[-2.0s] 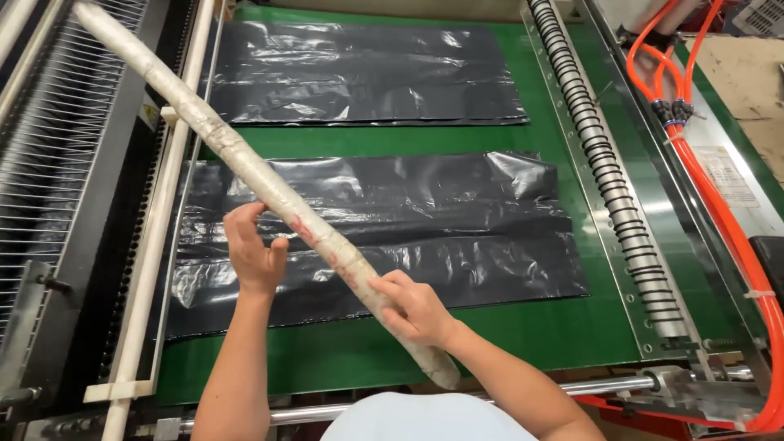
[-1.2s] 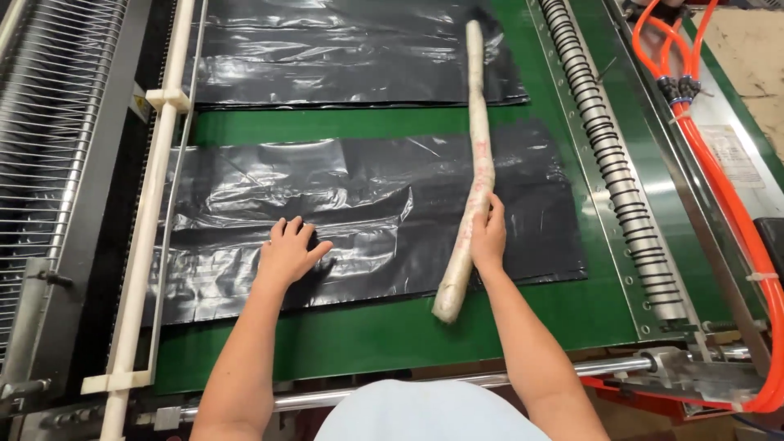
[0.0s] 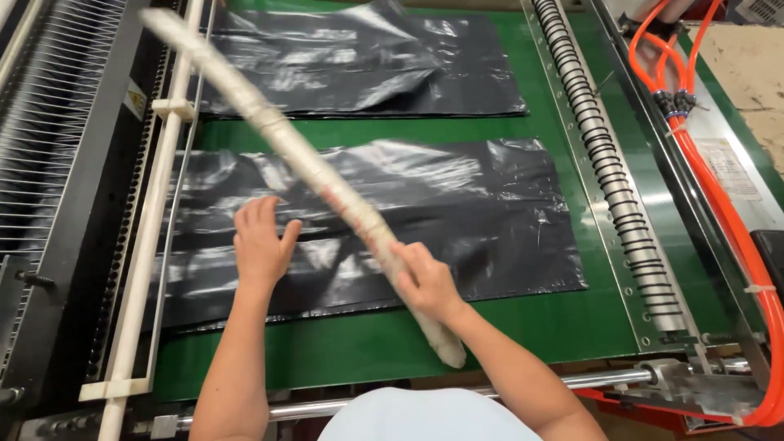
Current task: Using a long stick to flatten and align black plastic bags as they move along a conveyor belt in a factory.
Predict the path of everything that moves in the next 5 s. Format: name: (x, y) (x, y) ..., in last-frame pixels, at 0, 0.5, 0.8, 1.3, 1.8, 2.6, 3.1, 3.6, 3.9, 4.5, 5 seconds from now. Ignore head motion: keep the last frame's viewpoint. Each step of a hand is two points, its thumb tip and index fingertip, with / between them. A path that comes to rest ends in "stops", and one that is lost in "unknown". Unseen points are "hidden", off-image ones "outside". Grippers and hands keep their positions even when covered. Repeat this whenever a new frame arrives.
long white wrapped stick with red writing: (316, 178) (486, 177) (433, 167) (256, 192) (403, 170) (419, 163) (258, 197) (447, 172) (472, 177) (318, 179) (271, 185)
left hand: (299, 221)/(275, 202) (321, 248)/(300, 238) (316, 231)/(296, 212) (274, 240)/(246, 197) (313, 229)/(292, 217) (314, 228)/(293, 209) (267, 241)/(234, 190) (323, 246)/(301, 231) (324, 250)/(302, 238) (288, 232)/(257, 189) (291, 217)/(267, 201)
right hand: (401, 274)/(392, 245) (481, 226)/(493, 204) (443, 237)/(450, 206) (384, 309)/(368, 280) (430, 245)/(431, 216) (434, 245)/(439, 216) (383, 309)/(367, 283) (454, 232)/(462, 207) (472, 227)/(483, 207) (401, 285)/(396, 255) (392, 289)/(378, 264)

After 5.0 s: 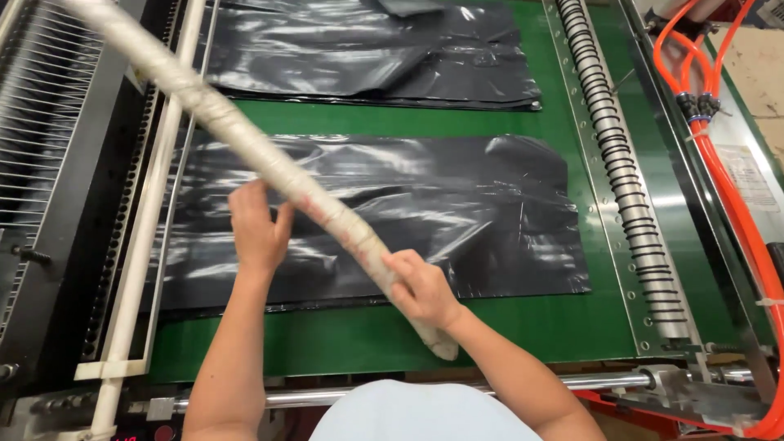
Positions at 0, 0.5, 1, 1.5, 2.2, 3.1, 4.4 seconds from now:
long white wrapped stick with red writing: (276, 169) (479, 171) (404, 163) (266, 182) (277, 178) (277, 182) (496, 175)
left hand: (295, 203)/(271, 185) (317, 248)/(304, 236) (307, 208)/(291, 193) (280, 204)/(276, 202) (295, 214)/(285, 216) (294, 216)/(286, 215) (330, 253)/(318, 229)
right hand: (394, 282)/(382, 256) (474, 225)/(487, 207) (430, 245)/(434, 213) (390, 303)/(376, 273) (392, 295)/(376, 265) (385, 305)/(376, 269) (481, 223)/(499, 203)

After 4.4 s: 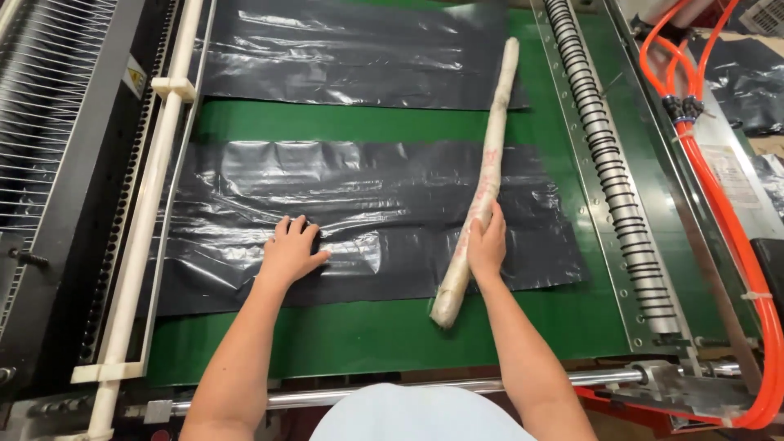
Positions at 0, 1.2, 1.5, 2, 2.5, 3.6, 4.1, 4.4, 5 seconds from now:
long white wrapped stick with red writing: (491, 175) (343, 164) (271, 177) (390, 157) (467, 173) (390, 157) (456, 172) (381, 166) (314, 177)
left hand: (328, 254)/(315, 231) (301, 210)/(284, 188) (287, 201)/(266, 185) (311, 224)/(296, 200) (319, 247)/(308, 223) (310, 223)/(295, 201) (324, 248)/(312, 227) (307, 216)/(297, 196) (297, 208)/(281, 188)
right hand: (476, 223)/(494, 203) (402, 277)/(405, 237) (387, 300)/(379, 264) (424, 242)/(428, 212) (466, 222)/(480, 198) (428, 241)/(431, 213) (457, 227)/(470, 204) (420, 254)/(423, 221) (397, 280)/(394, 248)

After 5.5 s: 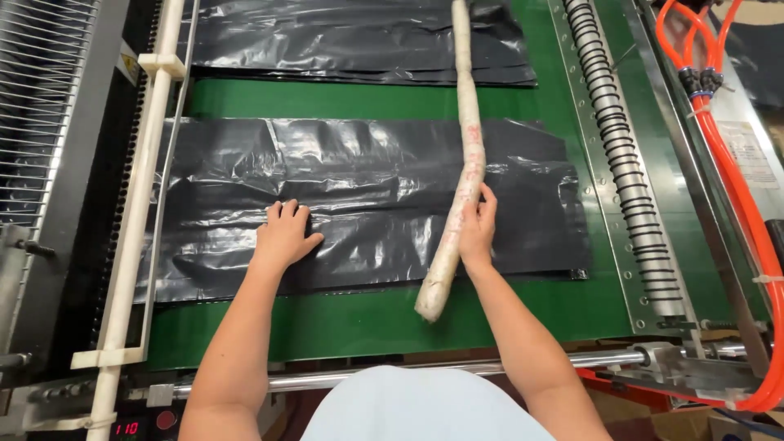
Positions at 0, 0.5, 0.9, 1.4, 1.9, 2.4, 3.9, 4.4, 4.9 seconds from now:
long white wrapped stick with red writing: (473, 153) (408, 143) (248, 171) (398, 139) (478, 145) (293, 160) (388, 142) (258, 172) (456, 163)
left hand: (320, 237)/(306, 213) (304, 201)/(289, 173) (288, 187)/(242, 167) (305, 198)/(289, 173) (330, 240)/(322, 214) (274, 181)/(250, 156) (296, 196)/(277, 169) (257, 180)/(230, 160) (317, 222)/(304, 194)
right hand: (472, 207)/(485, 187) (434, 224)/(439, 193) (386, 284)/(374, 252) (430, 229)/(435, 197) (468, 207)/(486, 180) (400, 273)/(394, 237) (429, 232)/(431, 198) (387, 287)/(377, 254) (458, 212)/(469, 190)

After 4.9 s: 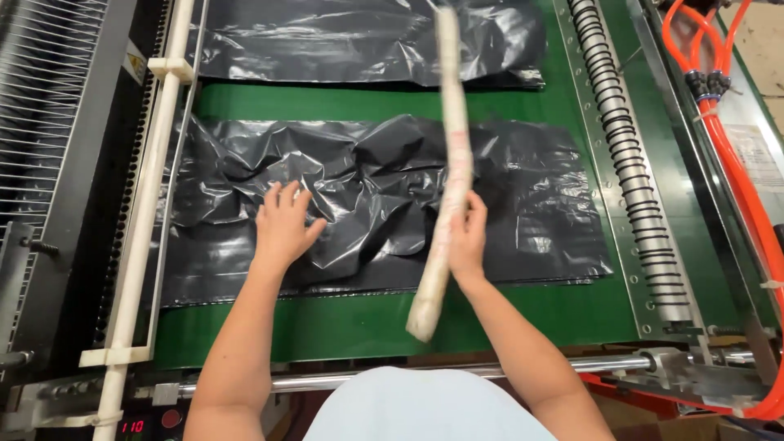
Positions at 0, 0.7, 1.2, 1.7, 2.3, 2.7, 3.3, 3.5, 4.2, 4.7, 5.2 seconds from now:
long white wrapped stick with red writing: (459, 165) (583, 168) (502, 184) (410, 160) (503, 152) (435, 127) (467, 162) (524, 165) (452, 143) (262, 149) (506, 174)
stack of black plastic bags: (374, 208) (362, 209) (369, 216) (381, 217) (391, 212) stops
left hand: (321, 223)/(307, 196) (443, 268)/(463, 215) (504, 315)/(519, 283) (416, 307)/(413, 299) (396, 236)/(379, 200) (308, 195)/(295, 172) (353, 212)/(335, 185) (372, 234)/(353, 202) (303, 194)/(289, 169) (259, 187)/(244, 171) (343, 233)/(328, 201)
right hand: (461, 214)/(473, 192) (589, 234)/(610, 188) (508, 306)/(534, 257) (436, 230)/(441, 194) (497, 212)/(506, 187) (460, 238)/(463, 196) (476, 228)/(481, 195) (522, 221)/(532, 193) (465, 231)/(474, 195) (356, 267)/(350, 230) (508, 231)/(518, 201)

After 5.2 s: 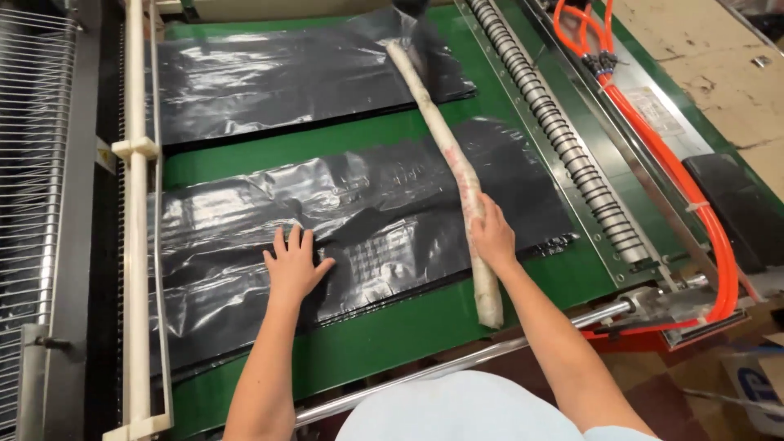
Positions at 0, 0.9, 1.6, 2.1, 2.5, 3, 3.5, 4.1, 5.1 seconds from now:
long white wrapped stick with red writing: (462, 172) (315, 177) (362, 177) (402, 160) (384, 166) (294, 182) (226, 194) (458, 171) (444, 166)
left hand: (330, 260)/(309, 234) (233, 235)/(216, 220) (295, 237)/(287, 227) (295, 248)/(291, 241) (290, 251)/(289, 247) (269, 242)/(240, 227) (284, 250)/(247, 227) (364, 304)/(356, 266) (373, 292)/(362, 276)
right hand: (477, 221)/(478, 193) (381, 260)/(376, 229) (407, 234)/(399, 207) (426, 221)/(424, 197) (416, 230)/(413, 207) (374, 260)/(364, 228) (341, 281)/(331, 246) (458, 216)/(467, 192) (454, 215)/(462, 188)

